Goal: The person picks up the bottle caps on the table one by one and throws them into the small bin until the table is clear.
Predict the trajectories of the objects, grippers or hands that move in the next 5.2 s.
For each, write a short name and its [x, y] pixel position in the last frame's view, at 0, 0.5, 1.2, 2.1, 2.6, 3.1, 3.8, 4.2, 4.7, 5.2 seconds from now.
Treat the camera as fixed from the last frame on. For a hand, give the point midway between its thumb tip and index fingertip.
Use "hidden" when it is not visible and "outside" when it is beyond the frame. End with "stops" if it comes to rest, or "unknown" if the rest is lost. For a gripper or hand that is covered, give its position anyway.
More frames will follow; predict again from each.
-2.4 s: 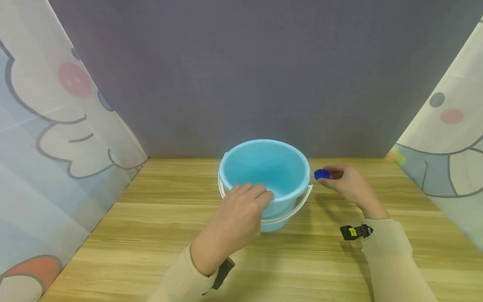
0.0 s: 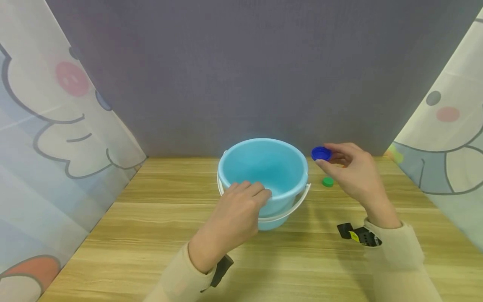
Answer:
dark blue bottle cap: hidden [313, 156] [301, 158] [289, 162] [285, 165] [282, 186] hidden hidden hidden hidden

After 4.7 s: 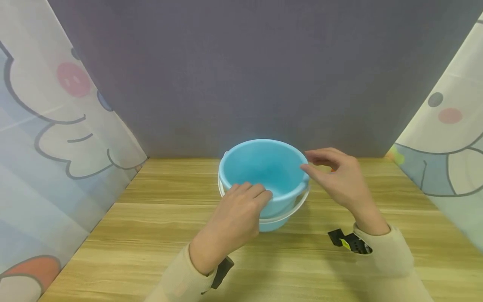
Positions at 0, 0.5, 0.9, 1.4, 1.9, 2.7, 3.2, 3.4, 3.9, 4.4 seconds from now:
right hand: [307, 163] [317, 157] [325, 156] [330, 164] [332, 171] [331, 180] [331, 184] stops

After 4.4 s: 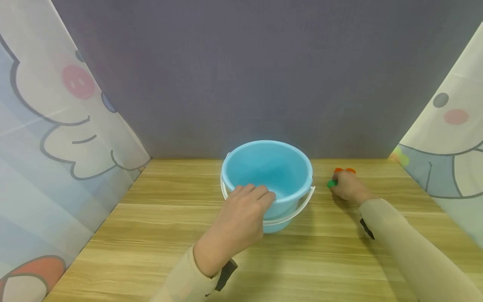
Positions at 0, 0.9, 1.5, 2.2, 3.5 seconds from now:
green bottle cap: [332, 184] [332, 180] [327, 178] [318, 177] [313, 171]
right hand: [336, 187] [335, 182] [329, 179] [320, 178] [314, 172]

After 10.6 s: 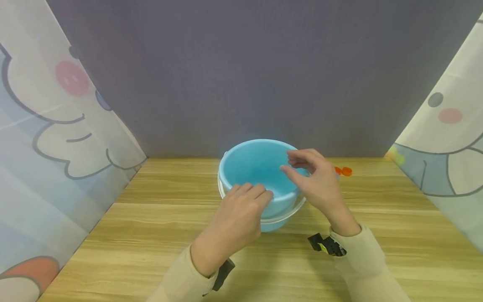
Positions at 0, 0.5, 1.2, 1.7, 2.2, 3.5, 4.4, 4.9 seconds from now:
right hand: [286, 162] [298, 158] [313, 152] [326, 147] [333, 151] [341, 174] [341, 178] [339, 184]

